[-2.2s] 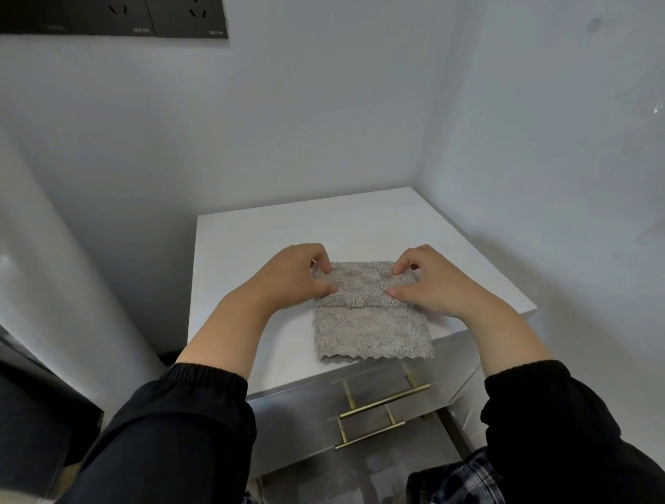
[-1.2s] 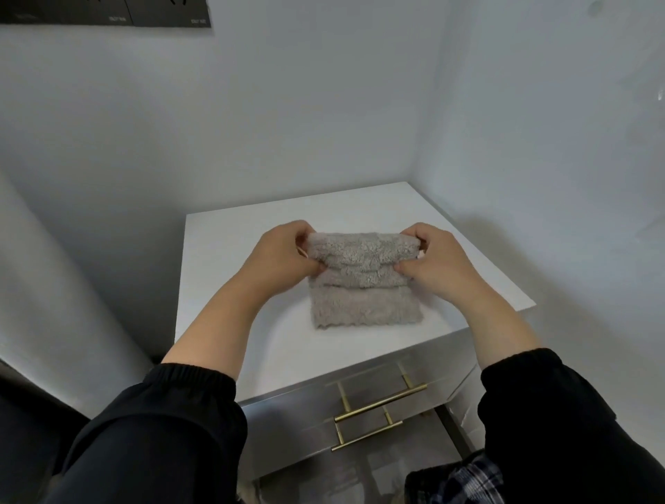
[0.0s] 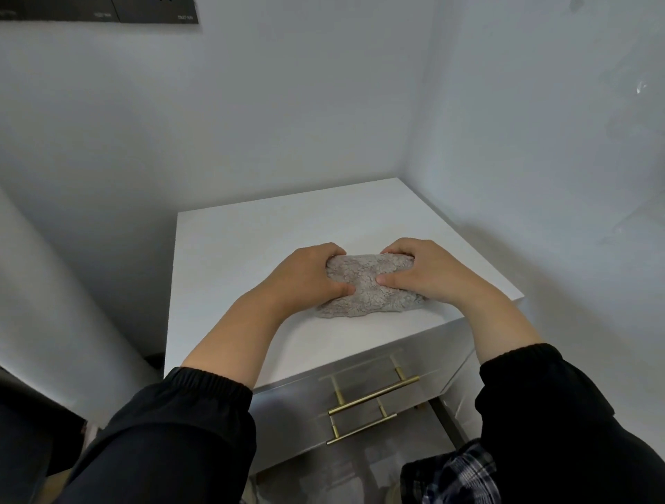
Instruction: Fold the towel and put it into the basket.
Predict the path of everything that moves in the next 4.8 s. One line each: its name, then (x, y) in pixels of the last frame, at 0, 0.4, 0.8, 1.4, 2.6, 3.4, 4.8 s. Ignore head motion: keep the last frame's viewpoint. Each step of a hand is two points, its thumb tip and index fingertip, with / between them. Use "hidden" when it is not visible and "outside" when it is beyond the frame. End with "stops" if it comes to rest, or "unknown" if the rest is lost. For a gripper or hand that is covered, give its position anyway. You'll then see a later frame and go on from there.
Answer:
gray textured towel: (368, 285) (424, 278) outside outside outside outside outside
left hand: (356, 286)/(349, 254) (407, 280)/(387, 281) (630, 404)/(590, 389) outside outside outside outside
right hand: (373, 279)/(377, 258) (416, 257)/(436, 255) (660, 362)/outside outside outside outside outside

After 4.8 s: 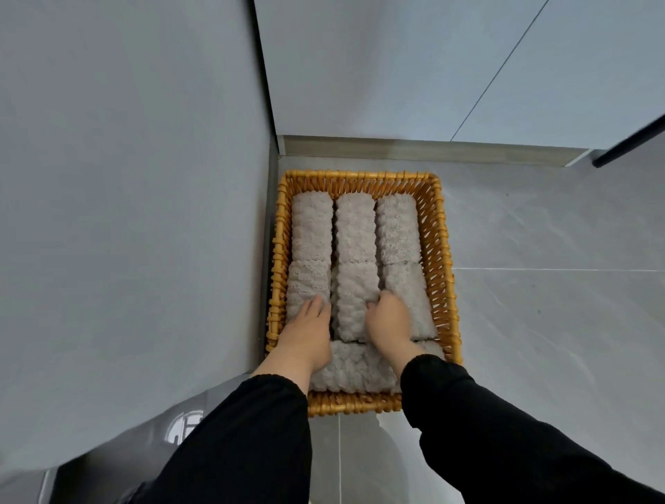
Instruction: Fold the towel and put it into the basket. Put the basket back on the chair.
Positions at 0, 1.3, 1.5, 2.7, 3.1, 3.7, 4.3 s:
left hand: (318, 335)/(326, 292) (330, 313)/(320, 281) (333, 311)/(320, 280) (308, 312)/(310, 310) (312, 330)/(313, 301) (324, 348)/(322, 315) (323, 266)/(327, 272)
right hand: (375, 302)/(376, 300) (386, 263)/(403, 242) (381, 243)/(397, 220) (328, 271)/(331, 243) (324, 312)/(324, 283) (338, 338)/(345, 297) (391, 280)/(402, 269)

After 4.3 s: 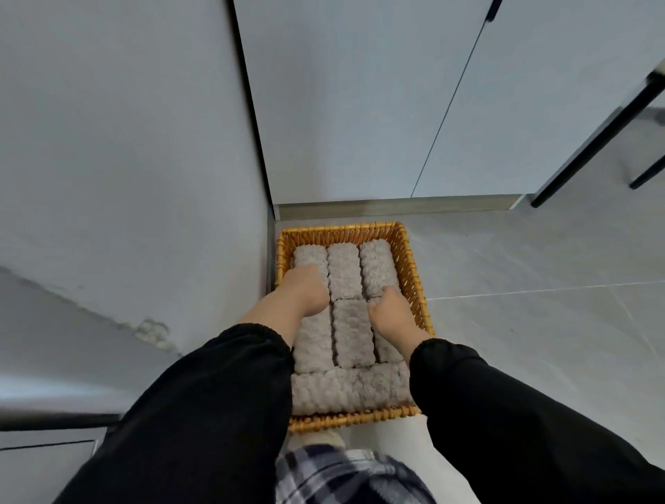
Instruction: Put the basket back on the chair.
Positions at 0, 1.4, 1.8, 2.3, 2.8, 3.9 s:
rectangular wicker basket: (351, 320) (371, 292) (410, 272) (573, 159) hidden hidden
left hand: (316, 292)/(320, 296) (306, 262)/(305, 263) (345, 234)/(343, 234) (436, 75)/(431, 74) unknown
right hand: (373, 303)/(382, 296) (436, 278)/(444, 275) (481, 263)/(490, 265) outside unknown

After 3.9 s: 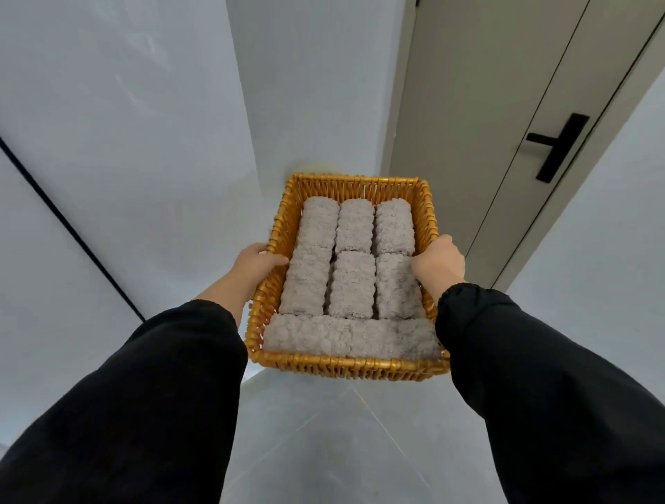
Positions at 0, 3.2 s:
rectangular wicker basket: (352, 276) (297, 230)
right hand: (426, 258)/(438, 250) (320, 256)/(320, 258)

